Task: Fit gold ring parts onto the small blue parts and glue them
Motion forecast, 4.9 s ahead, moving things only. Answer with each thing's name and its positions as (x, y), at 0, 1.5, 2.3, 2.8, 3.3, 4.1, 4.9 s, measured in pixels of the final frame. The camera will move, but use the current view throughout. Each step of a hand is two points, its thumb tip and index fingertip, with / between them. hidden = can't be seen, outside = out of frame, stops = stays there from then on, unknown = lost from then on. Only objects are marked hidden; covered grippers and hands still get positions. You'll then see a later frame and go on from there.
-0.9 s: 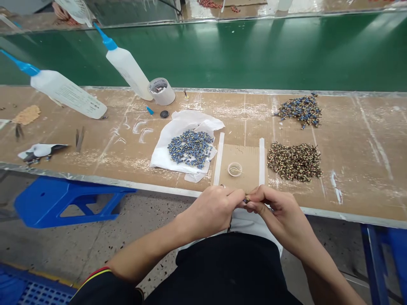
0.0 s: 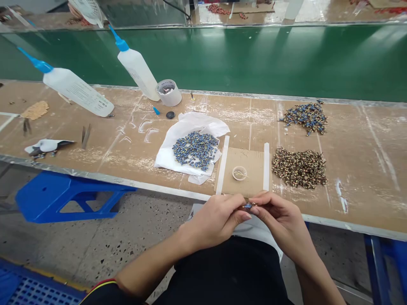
small blue part: hidden hidden (193, 159) (201, 172) (205, 177) (217, 187) (226, 187)
left hand: (250, 212)/(242, 218) (196, 161)/(196, 162) (194, 159)/(190, 163) (198, 174)/(201, 174) (204, 177)/(205, 179) (217, 186)/(216, 189) (226, 188)/(226, 190)
right hand: (253, 208)/(250, 207) (311, 113)/(311, 117) (339, 186)/(339, 182) unknown

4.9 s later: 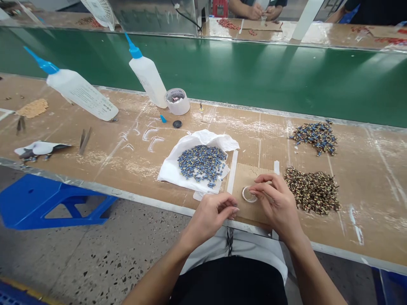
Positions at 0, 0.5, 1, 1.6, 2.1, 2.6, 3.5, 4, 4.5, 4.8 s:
thin wooden glue stick: (253, 194) (267, 200) (257, 207) (255, 208) (255, 209) (259, 205) (252, 195) stops
small blue part: (237, 208) (244, 208) (246, 208) (245, 209) (245, 210) (244, 210) (240, 209) (240, 208) (240, 207) (241, 211)
left hand: (238, 210)/(237, 213) (243, 211)/(246, 213) (244, 211)/(247, 212) (245, 212)/(246, 213) (244, 212)/(247, 213) (244, 213)/(246, 214) (240, 208)/(240, 212) (239, 208)/(239, 211) (239, 208)/(239, 211) (240, 212)/(242, 214)
right hand: (256, 190)/(250, 192) (279, 197)/(274, 198) (268, 207)/(266, 205) (263, 209)/(260, 207) (263, 209)/(260, 208) (270, 206)/(267, 205) (296, 165)/(293, 165) (295, 159)/(297, 161) (299, 164)/(296, 163) (302, 161)/(305, 164)

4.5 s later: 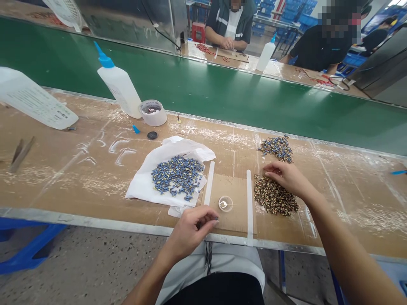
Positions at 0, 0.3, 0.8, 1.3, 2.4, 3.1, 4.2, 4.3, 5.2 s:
small blue part: (218, 220) (219, 225) (231, 233) (237, 234) (234, 250) (229, 238) (230, 231) (230, 231) (244, 248)
gold ring part: hidden hidden (257, 226) (243, 231) (238, 243) (232, 237) (232, 228) (232, 229) (246, 245)
left hand: (217, 221)/(217, 224) (218, 226)/(219, 227) (230, 236)/(233, 235) (237, 235)/(238, 238) (227, 245)/(229, 258) (226, 241)/(227, 247) (228, 227)/(223, 238) (229, 227)/(223, 237) (239, 244)/(235, 260)
right hand: (268, 173)/(266, 173) (270, 171)/(272, 174) (262, 227)/(259, 226) (247, 235)/(245, 232) (239, 250)/(244, 262) (237, 241)/(236, 241) (233, 229)/(235, 239) (232, 229)/(235, 240) (247, 247)/(249, 256)

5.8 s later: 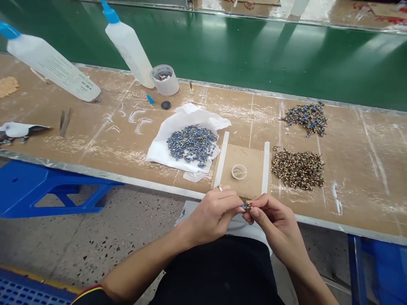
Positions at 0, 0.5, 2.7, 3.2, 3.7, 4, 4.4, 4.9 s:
small blue part: (245, 208) (245, 216) hidden hidden hidden hidden hidden hidden
small blue part: hidden hidden (194, 172) (205, 173) (218, 179) (221, 181) (224, 186) (231, 192)
left hand: (243, 206)/(240, 220) (240, 211)/(238, 226) (196, 173)/(194, 183) (206, 175)/(204, 174) (214, 180)/(218, 181) (220, 182)/(221, 184) (223, 185)/(225, 186) (232, 193)/(232, 196)
right hand: (252, 210)/(251, 213) (251, 216)/(252, 226) unknown

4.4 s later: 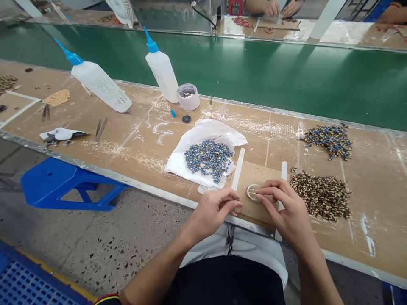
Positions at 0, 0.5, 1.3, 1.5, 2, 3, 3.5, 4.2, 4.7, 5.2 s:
thin wooden glue stick: (256, 193) (257, 192) (261, 203) (260, 204) (259, 205) (256, 193) stops
small blue part: (241, 205) (248, 212) (249, 204) (249, 205) (249, 206) (247, 207) (244, 204) (243, 205) (253, 217) (262, 217)
left hand: (240, 203)/(241, 205) (249, 214)/(249, 216) (249, 208)/(250, 209) (250, 208)/(250, 210) (249, 209)/(250, 210) (246, 208)/(247, 210) (242, 206)/(242, 209) (240, 207)/(244, 210) (250, 218)/(256, 219) (259, 218)/(262, 222)
right hand: (262, 195)/(258, 195) (265, 190)/(259, 192) (272, 203)/(269, 201) (269, 204)/(267, 202) (265, 207)/(263, 204) (263, 194)/(259, 188) (300, 169)/(297, 170) (289, 163)/(286, 162) (277, 223)/(277, 221) (273, 222)/(273, 220)

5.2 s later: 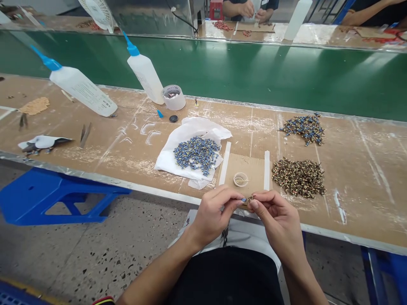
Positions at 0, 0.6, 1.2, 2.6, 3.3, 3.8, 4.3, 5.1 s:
small blue part: (244, 200) (245, 203) (241, 212) (238, 202) (239, 201) (241, 200) (241, 202) (239, 203)
gold ring part: (251, 198) (250, 201) (245, 210) (241, 200) (241, 199) (244, 198) (243, 200) (243, 201)
left hand: (242, 201)/(245, 204) (239, 200)/(242, 207) (233, 207)/(237, 217) (236, 199)/(234, 209) (235, 200)/(233, 209) (239, 200)/(236, 207) (236, 198)/(233, 210) (237, 204)/(235, 211)
right hand: (253, 202)/(254, 202) (252, 209)/(252, 212) (250, 213)/(253, 228) (243, 203)/(242, 209) (245, 201)/(242, 205) (247, 201)/(245, 203) (245, 201)/(246, 209) (250, 203)/(243, 195)

